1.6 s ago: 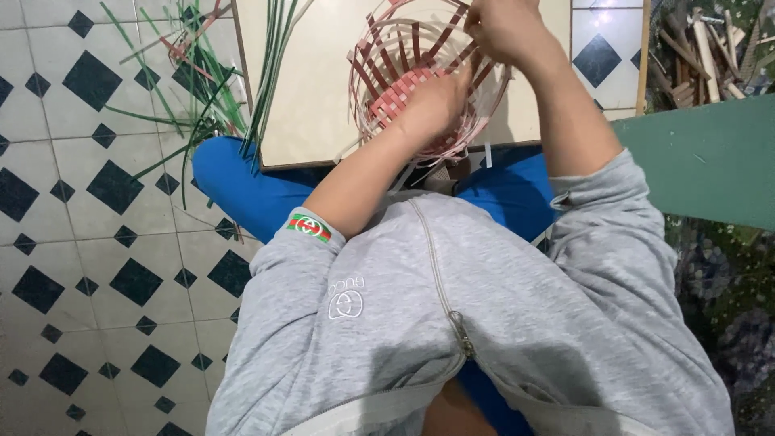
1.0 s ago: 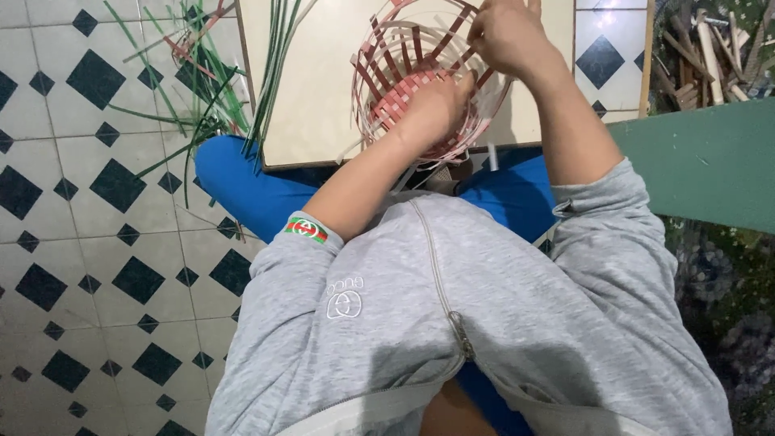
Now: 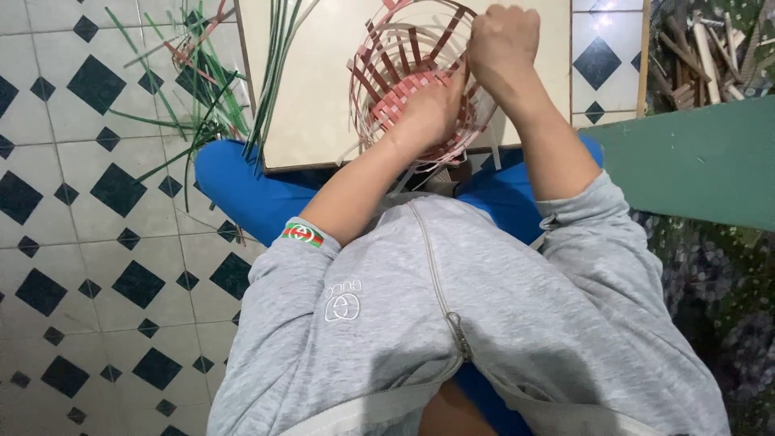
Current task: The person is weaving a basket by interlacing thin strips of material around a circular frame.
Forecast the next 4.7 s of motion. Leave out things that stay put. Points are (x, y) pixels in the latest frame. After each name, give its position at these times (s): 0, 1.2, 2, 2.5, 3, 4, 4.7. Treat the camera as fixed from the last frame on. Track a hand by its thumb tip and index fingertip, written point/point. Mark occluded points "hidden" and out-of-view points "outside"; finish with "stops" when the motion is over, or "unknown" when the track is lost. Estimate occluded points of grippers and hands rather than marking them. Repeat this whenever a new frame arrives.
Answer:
left hand: (447, 110)/(463, 56) (444, 107)/(467, 37) (442, 95)/(469, 42) (437, 106)/(467, 42) (437, 116)/(463, 47) (438, 105)/(469, 51) (441, 105)/(470, 55)
right hand: (483, 38)/(485, 42) (494, 24)/(501, 25) (482, 34)/(484, 43) (485, 35)/(479, 36) (474, 39)/(482, 45) (483, 38)/(485, 16) (483, 54)/(488, 40)

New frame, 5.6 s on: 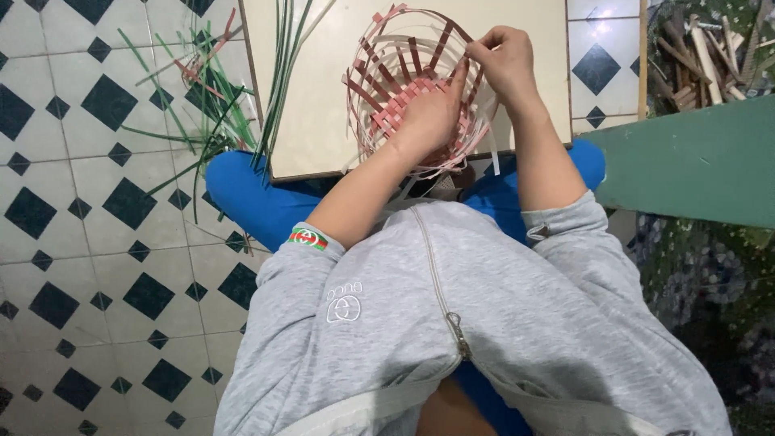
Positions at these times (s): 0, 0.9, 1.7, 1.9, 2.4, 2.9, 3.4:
left hand: (438, 116)/(462, 61) (446, 125)/(468, 55) (450, 112)/(488, 69) stops
right hand: (472, 48)/(475, 56) (494, 42)/(498, 25) (508, 67)/(503, 61) (506, 66)/(502, 60) (511, 66)/(503, 64) (507, 73)/(514, 52) (505, 59)/(507, 74)

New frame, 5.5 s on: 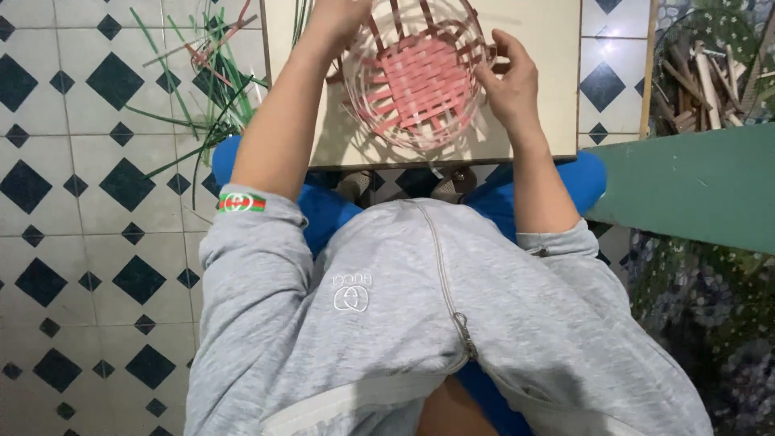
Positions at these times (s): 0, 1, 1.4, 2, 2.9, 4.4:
pink and white woven basket: (415, 75) (422, 107) (419, 102) (438, 77) (470, 73) (448, 97)
right hand: (474, 60)/(495, 30) (487, 94)/(501, 71) (516, 123)/(530, 106) (516, 85)/(522, 56) (507, 119)/(514, 99) (499, 10)/(499, 1)

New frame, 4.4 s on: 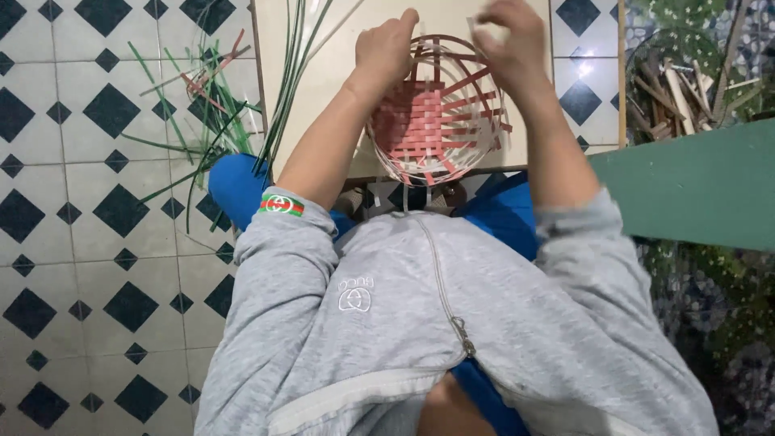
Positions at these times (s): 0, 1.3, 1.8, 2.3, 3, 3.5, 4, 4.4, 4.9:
pink and white woven basket: (435, 109) (431, 113) (444, 108) (436, 101) (426, 99) (425, 100) (426, 99) (425, 98) (420, 97)
left hand: (388, 51)/(408, 28) (402, 44)/(409, 45) (414, 35)/(427, 33) unknown
right hand: (477, 27)/(477, 19) (455, 36)/(454, 48) (454, 29)/(458, 5) (473, 34)/(471, 27) (446, 33)/(446, 34) (460, 40)/(459, 47) (456, 35)/(453, 25) (534, 70)/(529, 76) (485, 99)/(480, 118)

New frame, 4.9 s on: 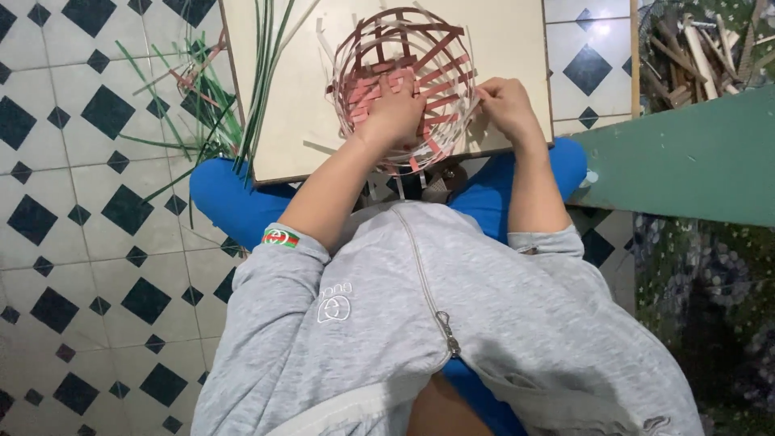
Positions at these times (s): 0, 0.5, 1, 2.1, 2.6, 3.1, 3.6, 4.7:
pink and white woven basket: (404, 90) (405, 91) (402, 92) (402, 93) (400, 93) (398, 91) (393, 93) (383, 103)
left hand: (411, 134)/(430, 90) (403, 130)/(420, 97) (420, 99)/(453, 40) (422, 87)/(456, 49) (419, 97)/(436, 42) (422, 81)/(451, 46) (406, 87)/(443, 51) (415, 87)/(441, 60)
right hand: (475, 87)/(471, 108) (473, 62)/(470, 77) (454, 58)/(457, 68) (458, 57)/(453, 65) (452, 55)/(447, 63) (456, 53)/(450, 45) (488, 73)/(478, 70) (455, 72)/(447, 69)

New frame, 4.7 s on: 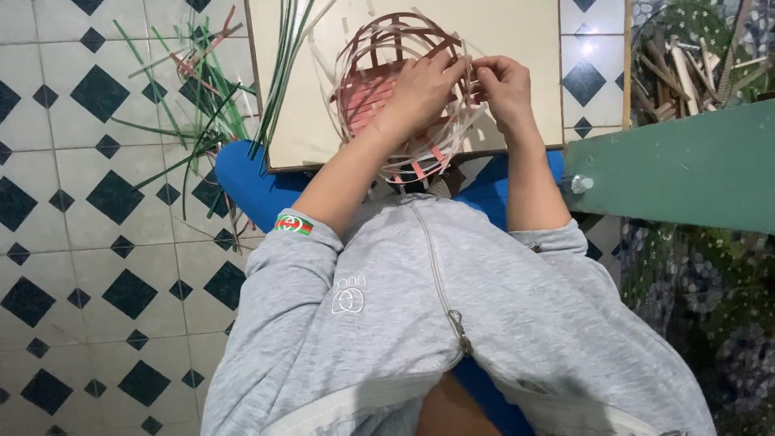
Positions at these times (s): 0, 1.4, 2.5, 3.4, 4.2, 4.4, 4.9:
left hand: (438, 81)/(467, 56) (438, 91)/(463, 60) (441, 94)/(457, 49) (423, 131)/(427, 80) (411, 132)/(425, 80) (425, 131)/(425, 82) (424, 129)/(424, 82)
right hand: (479, 69)/(472, 65) (464, 84)/(455, 73) (459, 74)/(464, 40) (456, 58)/(452, 58) (454, 66)/(458, 69) (460, 61)/(463, 70) (461, 38)/(457, 43)

